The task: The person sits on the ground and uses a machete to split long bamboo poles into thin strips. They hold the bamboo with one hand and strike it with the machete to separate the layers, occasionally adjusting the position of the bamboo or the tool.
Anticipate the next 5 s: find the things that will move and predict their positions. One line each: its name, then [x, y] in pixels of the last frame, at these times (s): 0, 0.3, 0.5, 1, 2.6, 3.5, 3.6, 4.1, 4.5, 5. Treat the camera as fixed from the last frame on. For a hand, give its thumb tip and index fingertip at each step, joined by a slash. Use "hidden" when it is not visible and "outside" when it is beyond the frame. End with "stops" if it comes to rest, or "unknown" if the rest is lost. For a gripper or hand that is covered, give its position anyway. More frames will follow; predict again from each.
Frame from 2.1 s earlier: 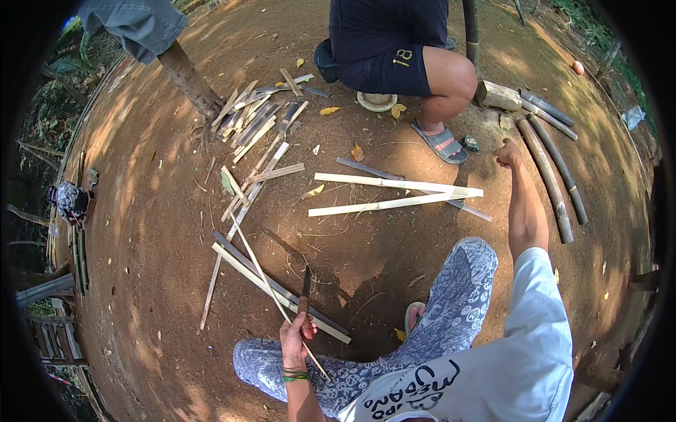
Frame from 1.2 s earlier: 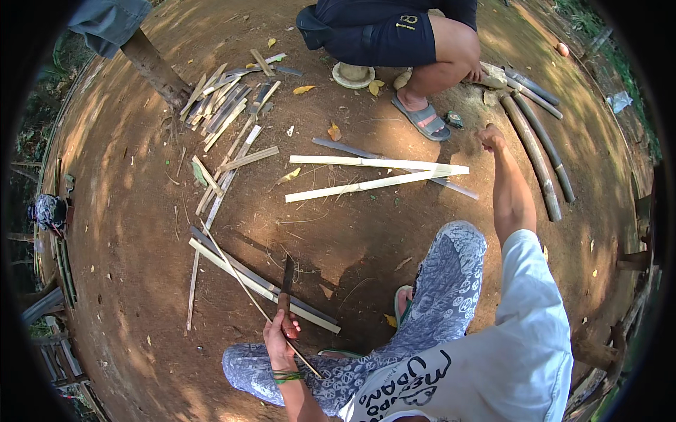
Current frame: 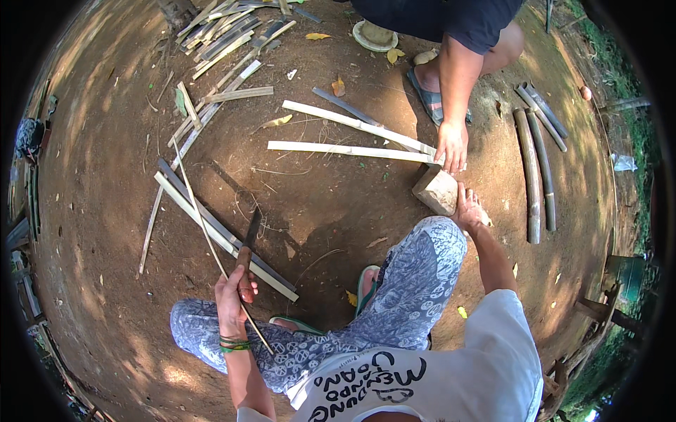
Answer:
machete with wooden handle: [249, 243] [249, 243] [248, 242] [241, 243] hidden [230, 287] [225, 315] [232, 294] [254, 254] [271, 252]
bamboo strip, pale inside with dark back: [214, 253] [214, 251] [213, 244] [212, 256] [288, 283] [222, 391] [219, 395] [219, 391] [217, 385] [214, 382]
short wooden log block: [436, 190] [464, 252] hidden hidden hidden hidden hidden hidden hidden hidden
left hand: [241, 265]/[245, 268] [243, 267]/[247, 272] [241, 263]/[244, 268] [233, 262]/[237, 266] [310, 305]/[309, 310] outside/[210, 401] outside/[213, 410] outside/[205, 412] outside/[202, 409] [181, 420]/[202, 406]
right hand: [448, 221]/[468, 183] [450, 263]/[477, 247] [424, 325]/[446, 319] [427, 326]/[441, 319] [296, 275]/[295, 286] [275, 318]/[281, 308] [274, 350]/[279, 333] [277, 318]/[286, 309] [287, 281]/[301, 281] [287, 280]/[302, 281]

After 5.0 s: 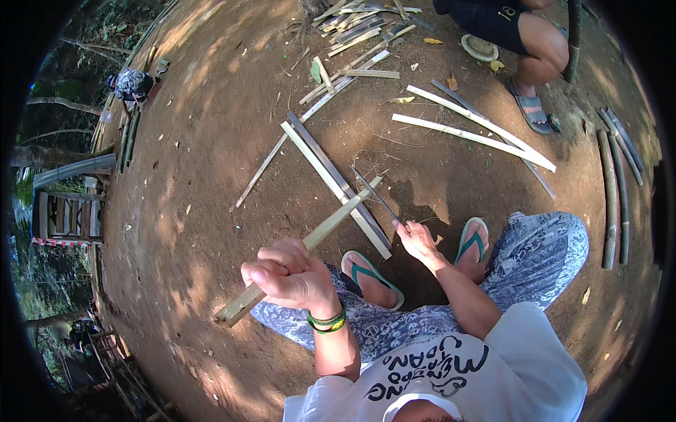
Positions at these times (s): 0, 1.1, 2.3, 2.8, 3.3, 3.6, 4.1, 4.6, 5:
machete with wooden handle: [380, 199] [355, 217] [404, 203] [361, 214] [372, 214] [372, 218] [405, 201] [394, 205] [405, 209]
bamboo strip, pale inside with dark back: [314, 238] [285, 246] [320, 240] [301, 229] [301, 241] [300, 242] [303, 240] [311, 243] [316, 239]
left hand: [242, 272]/[275, 279] [239, 292]/[268, 290] [257, 353]/[282, 302] [213, 305]/[245, 278] [235, 319]/[266, 282] [238, 320]/[268, 284] [228, 303]/[256, 270] [230, 297]/[266, 273] [240, 303]/[283, 264]
right hand: [390, 228]/[401, 237] [387, 232]/[396, 230] [409, 227]/[417, 242] [383, 238]/[394, 245] [398, 237]/[408, 248] [397, 235]/[407, 244] [415, 217]/[424, 232] [406, 229]/[412, 243] [410, 231]/[411, 242]

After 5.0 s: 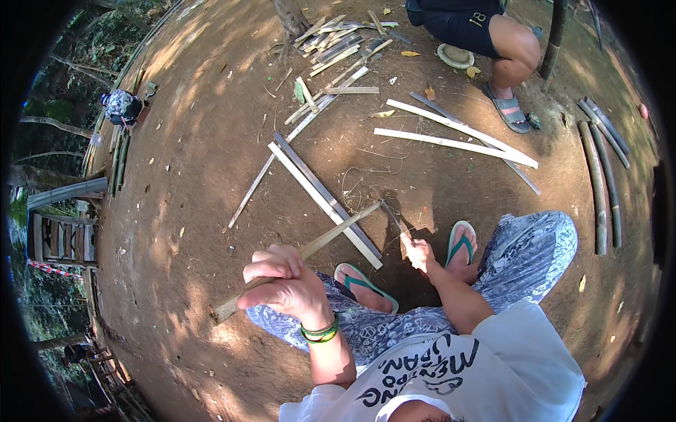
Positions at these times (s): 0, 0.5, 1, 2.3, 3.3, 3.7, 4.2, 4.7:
machete with wooden handle: [395, 219] [384, 212] [399, 215] [417, 48] [397, 104] [393, 117] [391, 120] [399, 117]
bamboo strip, pale inside with dark back: [308, 250] [337, 253] [333, 275] [375, 131] [364, 204] [374, 192] stops
left hand: [240, 312]/[279, 275] [264, 346]/[317, 303] [245, 360]/[316, 323] [382, 188]/[387, 170] [392, 224]/[383, 222] [387, 225]/[369, 230] [367, 242]/[363, 244] [368, 233]/[370, 241]
right hand: [401, 240]/[403, 250] [397, 237]/[404, 253] [401, 230]/[405, 245] [439, 97]/[452, 102] [418, 143]/[428, 144] [419, 156]/[428, 154] [421, 155]/[431, 154] [423, 154]/[437, 153]

